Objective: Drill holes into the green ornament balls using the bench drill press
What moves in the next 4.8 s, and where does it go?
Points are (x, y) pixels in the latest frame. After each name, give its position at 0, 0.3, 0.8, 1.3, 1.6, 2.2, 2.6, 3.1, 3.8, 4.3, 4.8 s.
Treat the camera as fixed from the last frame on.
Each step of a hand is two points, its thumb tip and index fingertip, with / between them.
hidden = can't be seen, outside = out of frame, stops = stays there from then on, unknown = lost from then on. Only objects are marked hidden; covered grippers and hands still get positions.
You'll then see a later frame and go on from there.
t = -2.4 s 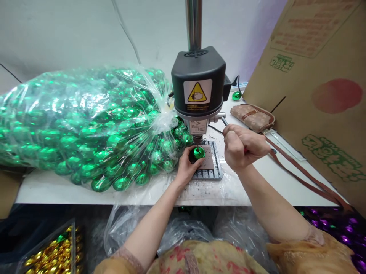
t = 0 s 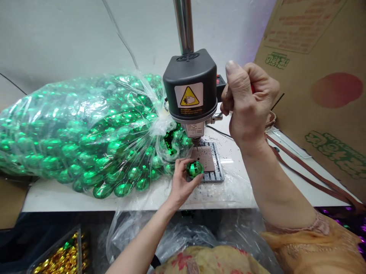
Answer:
drill press feed lever: (249, 90) (250, 89) (252, 88) (251, 89) (251, 104) (222, 118) (221, 121) (222, 124) (220, 119) stops
green ornament ball: (195, 169) (191, 160) (193, 159) (197, 157) (198, 157) (198, 156) (199, 156) (198, 155) (206, 205) hidden hidden
left hand: (200, 172)/(194, 160) (193, 162)/(190, 153) (197, 158)/(192, 151) (203, 158)/(196, 150) (204, 159)/(196, 148) (204, 157)/(197, 147) (204, 158)/(197, 148) (204, 158)/(197, 148) (216, 210)/(207, 195) (168, 149)/(176, 147) (176, 142)/(175, 134)
right hand: (226, 62)/(237, 99) (227, 60)/(238, 98) (231, 62)/(238, 97) (228, 60)/(239, 97) (230, 76)/(239, 111) (229, 109)/(242, 136) (230, 120)/(241, 142) (225, 135)/(241, 150) (226, 88)/(244, 122) (232, 88)/(244, 123) (230, 90)/(243, 122)

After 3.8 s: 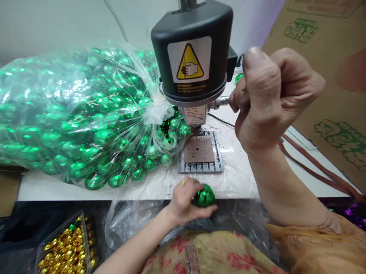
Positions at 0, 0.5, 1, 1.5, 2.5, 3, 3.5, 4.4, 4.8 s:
drill press feed lever: (230, 100) (230, 100) (232, 100) (233, 100) (234, 99) (233, 101) (230, 105) (230, 110) (231, 94)
green ornament ball: hidden hidden (167, 130) (191, 152) (196, 147) (197, 146) (197, 146) (197, 146) (195, 152)
left hand: (214, 202)/(205, 187) (164, 139)/(173, 137) (172, 130)/(172, 122) (191, 152)/(188, 141) (202, 151)/(196, 137) (204, 150)/(195, 138) (204, 151)/(195, 138) (204, 151)/(195, 139) (202, 156)/(192, 145)
right hand: (246, 48)/(262, 104) (255, 50)/(262, 105) (251, 52)/(260, 104) (254, 52)/(261, 103) (255, 49)/(260, 102) (249, 70)/(260, 114) (243, 105)/(250, 135) (232, 124)/(246, 144) (244, 15)/(253, 67)

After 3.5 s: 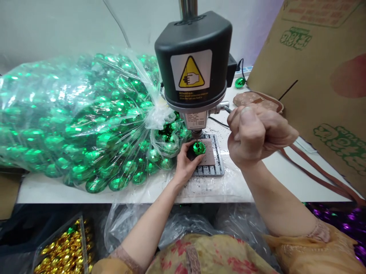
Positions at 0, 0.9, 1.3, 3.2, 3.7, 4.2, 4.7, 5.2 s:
drill press feed lever: (230, 111) (230, 116) (232, 101) (231, 102) (231, 100) (233, 101) (235, 100) (284, 66)
green ornament ball: hidden hidden hidden hidden hidden (190, 157) (187, 155) (185, 150)
left hand: (204, 154)/(195, 141) (204, 154)/(196, 142) (203, 160)/(192, 148) (176, 129)/(179, 123) (179, 131)/(180, 121) (195, 163)/(188, 147) (190, 156)/(191, 148) (189, 151)/(180, 142)
right hand: (243, 112)/(251, 140) (232, 129)/(246, 149) (242, 29)/(252, 77) (256, 18)/(258, 81) (255, 26)/(258, 82) (254, 19)/(258, 80) (257, 9)/(256, 80) unknown

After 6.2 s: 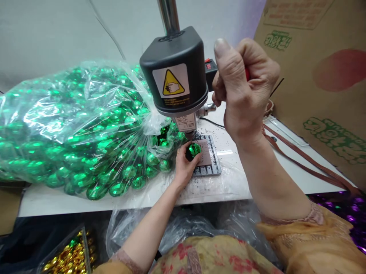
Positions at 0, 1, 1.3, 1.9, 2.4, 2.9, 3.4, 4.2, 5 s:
drill press feed lever: (245, 75) (212, 112) (212, 114) (213, 117) (211, 108) stops
green ornament ball: (193, 151) (193, 151) (193, 151) (194, 151) (202, 212) hidden hidden hidden hidden
green ornament ball: hidden hidden hidden hidden hidden hidden (171, 142) (188, 154) (194, 151)
left hand: (199, 153)/(192, 142) (200, 153)/(192, 143) (200, 153)/(192, 142) (201, 153)/(192, 142) (214, 224)/(207, 205) (166, 145)/(171, 141) (172, 151)/(175, 141) (193, 159)/(188, 145) (200, 154)/(194, 142)
right hand: (214, 43)/(233, 84) (221, 108)/(235, 133) (219, 119)/(237, 138) (216, 133)/(235, 148) (220, 65)/(237, 102) (220, 62)/(237, 101) (222, 65)/(238, 101) (218, 61)/(237, 101) (221, 65)/(238, 102)

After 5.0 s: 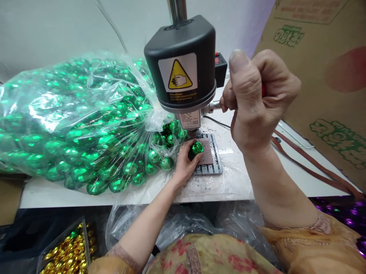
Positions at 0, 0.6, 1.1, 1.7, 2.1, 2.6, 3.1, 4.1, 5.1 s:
drill press feed lever: (221, 105) (220, 109) (220, 113) (220, 111) (221, 109) (218, 107) (221, 106) (223, 105) (219, 109)
green ornament ball: (196, 149) (195, 149) (195, 150) (195, 148) (197, 212) hidden hidden hidden hidden
green ornament ball: hidden hidden hidden hidden hidden hidden (174, 149) (189, 146) (196, 149)
left hand: (202, 153)/(196, 140) (203, 153)/(194, 141) (203, 153)/(194, 141) (203, 153)/(194, 141) (204, 218)/(202, 205) (169, 144)/(174, 137) (175, 147)/(173, 135) (190, 147)/(184, 137) (201, 154)/(194, 141)
right hand: (235, 57)/(250, 100) (232, 101)/(239, 133) (230, 120)/(243, 143) (228, 111)/(242, 139) (235, 59)/(251, 101) (235, 61)/(248, 104) (235, 60)/(248, 104) (233, 50)/(243, 101) (232, 101)/(245, 131)

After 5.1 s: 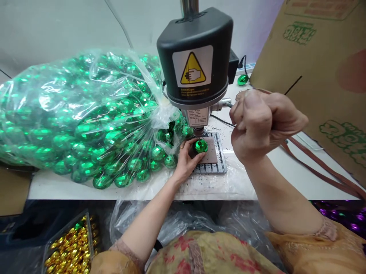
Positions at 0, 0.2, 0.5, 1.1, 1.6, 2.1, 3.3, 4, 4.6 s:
green ornament ball: (200, 147) (200, 147) (199, 147) (199, 147) (205, 214) hidden hidden hidden hidden
green ornament ball: hidden hidden hidden hidden hidden hidden (192, 145) (199, 147) (200, 148)
left hand: (205, 152)/(198, 140) (206, 152)/(199, 139) (205, 152)/(199, 140) (205, 152)/(198, 139) (211, 224)/(209, 206) (175, 158)/(181, 154) (191, 145)/(189, 137) (205, 153)/(198, 139) (206, 153)/(198, 139)
right hand: (247, 96)/(256, 129) (249, 103)/(255, 134) (240, 117)/(254, 142) (243, 107)/(253, 135) (255, 49)/(260, 97) (254, 53)/(259, 100) (257, 48)/(260, 97) (253, 53)/(264, 97) (248, 95)/(258, 132)

